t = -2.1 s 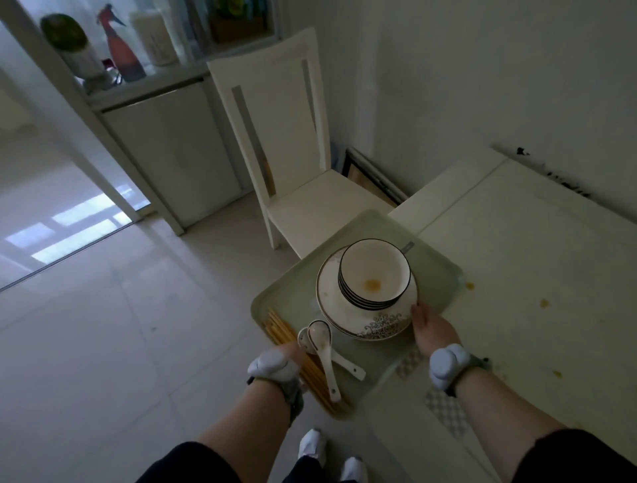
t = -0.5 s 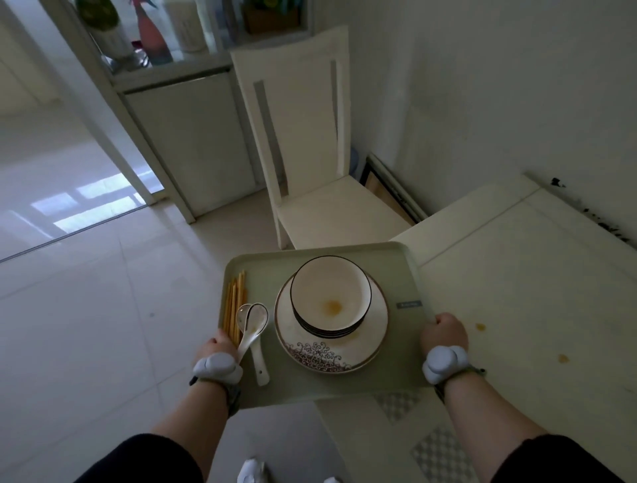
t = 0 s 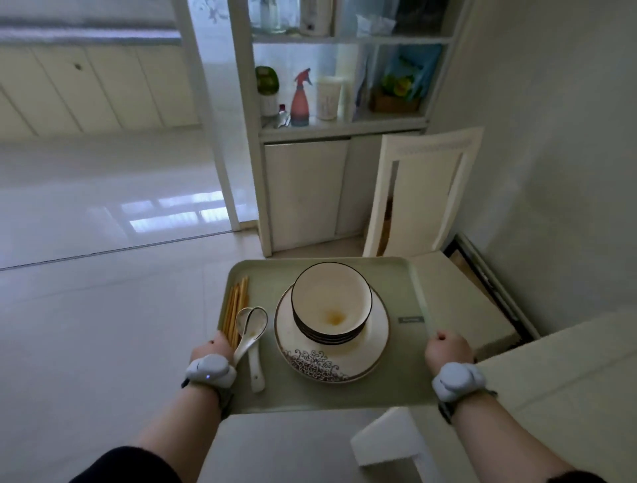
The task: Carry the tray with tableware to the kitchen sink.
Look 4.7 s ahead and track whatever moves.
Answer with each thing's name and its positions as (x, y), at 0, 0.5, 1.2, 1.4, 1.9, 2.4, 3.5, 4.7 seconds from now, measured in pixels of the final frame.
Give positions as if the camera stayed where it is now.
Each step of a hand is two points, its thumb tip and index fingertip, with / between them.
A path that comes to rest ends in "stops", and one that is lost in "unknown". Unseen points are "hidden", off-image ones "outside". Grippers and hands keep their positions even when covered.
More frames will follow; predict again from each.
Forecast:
pale green tray: (328, 332) (171, 242) (48, 159) (31, 138) (27, 92) (10, 64) outside (22, 45)
left hand: (222, 349)/(214, 342) (13, 246)/(21, 264) outside outside outside outside outside outside
right hand: (431, 334)/(428, 338) (233, 212)/(236, 217) (88, 116)/(90, 122) (66, 99)/(69, 104) (61, 60)/(64, 64) (36, 37)/(39, 41) (10, 18)/(11, 22) (37, 27)/(38, 31)

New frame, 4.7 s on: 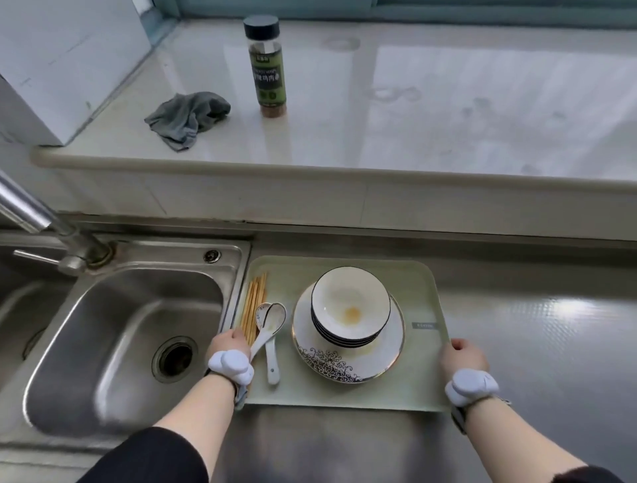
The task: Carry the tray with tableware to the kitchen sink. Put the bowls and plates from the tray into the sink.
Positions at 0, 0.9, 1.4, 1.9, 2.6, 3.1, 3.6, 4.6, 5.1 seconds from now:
pale green tray: (342, 331) (350, 313) stops
stack of black-rimmed bowls: (350, 306) (349, 298) (296, 281) (84, 317) hidden hidden (62, 300) stops
white ceramic spoons: (270, 329) (270, 329) (270, 329) (270, 329) (270, 329) (270, 329) (270, 329) (267, 316) (267, 303)
left hand: (231, 331)/(240, 350) (305, 282)/(303, 291) (261, 296)/(263, 287) (28, 344)/(32, 326) unknown
right hand: (450, 349)/(441, 347) (365, 296)/(365, 299) (317, 289)/(299, 262) (41, 305)/(76, 283) (57, 322)/(75, 292) (55, 324)/(67, 293) (63, 324)/(71, 297) (268, 347)/(266, 355) (347, 319)/(357, 301)

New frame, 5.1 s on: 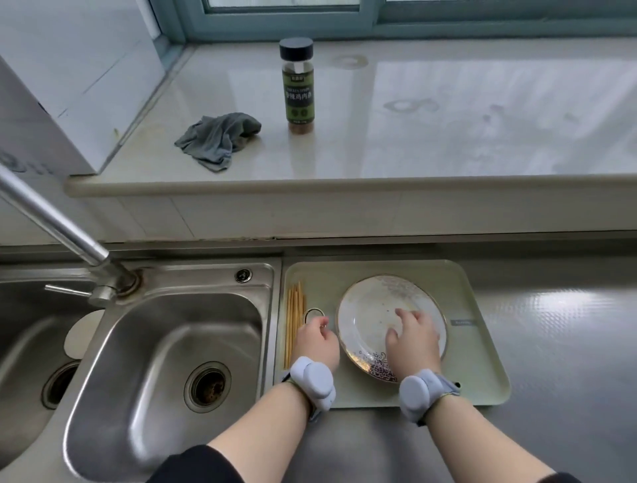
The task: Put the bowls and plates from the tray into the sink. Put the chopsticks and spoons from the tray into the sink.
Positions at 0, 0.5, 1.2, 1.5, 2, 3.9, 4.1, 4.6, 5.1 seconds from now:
stack of patterned plates: (390, 327) (392, 324) (226, 330) (68, 371) outside (41, 399) stops
white ceramic spoons: (315, 319) (319, 327) (319, 327) (319, 327) (319, 327) (319, 327) (319, 327) (319, 327) (323, 333)
left hand: (327, 330)/(334, 320) (358, 330)/(352, 333) (184, 338)/(178, 338) (16, 383)/(25, 384) outside (5, 371)/outside (27, 360)/(19, 355) (193, 343)/(199, 339) (294, 345)/(302, 331)
right hand: (397, 327)/(403, 309) (429, 340)/(433, 333) (259, 332)/(276, 307) (99, 366)/(112, 353) (47, 370)/(62, 352) (67, 370)/(75, 372) (75, 364)/(73, 364) (304, 347)/(318, 331) (331, 360)/(337, 348)

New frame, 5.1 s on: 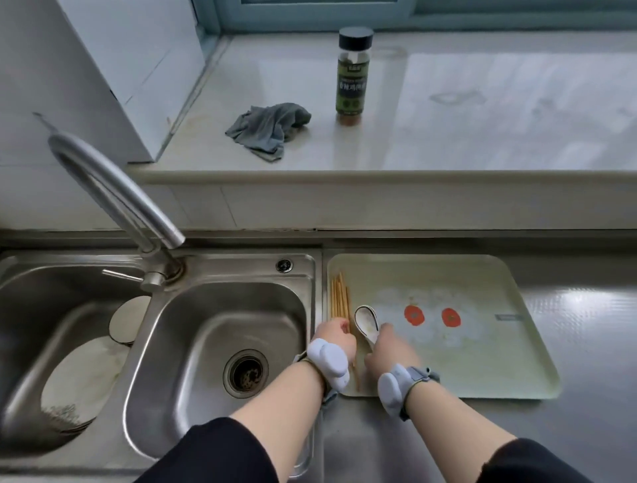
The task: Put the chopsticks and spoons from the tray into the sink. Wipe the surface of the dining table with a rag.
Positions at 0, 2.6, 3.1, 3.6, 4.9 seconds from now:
pale green tray: (434, 323) (434, 323) (434, 323) (434, 323) (398, 303)
bunch of wooden chopsticks: (340, 309) hidden hidden (197, 369) (197, 369)
white ceramic spoons: (367, 325) (207, 378) (205, 375) hidden (226, 401)
right hand: (378, 351)/(383, 340) (217, 415)/(223, 406) (214, 410)/(220, 395) (243, 362)/(242, 354) (496, 386)/(495, 367)

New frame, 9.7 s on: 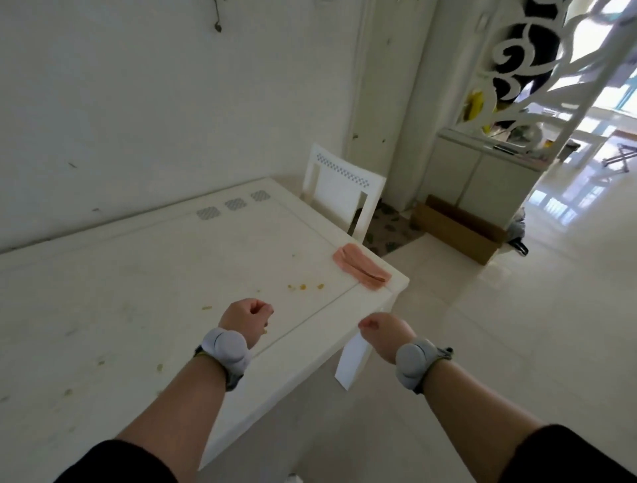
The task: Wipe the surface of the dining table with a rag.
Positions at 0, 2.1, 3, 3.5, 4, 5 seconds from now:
pink rag: (360, 266) (321, 253) (307, 263) (332, 261) (338, 260) (347, 267)
left hand: (268, 309)/(270, 319) (307, 271)/(308, 278) (292, 238)/(307, 239) (300, 242)/(304, 253) (312, 262)/(315, 266) (334, 251)/(342, 254)
right hand: (365, 330)/(364, 335) (326, 204)/(323, 210) (321, 239)/(318, 229) (337, 230)/(327, 248) (344, 225)/(335, 242) (347, 252)/(338, 252)

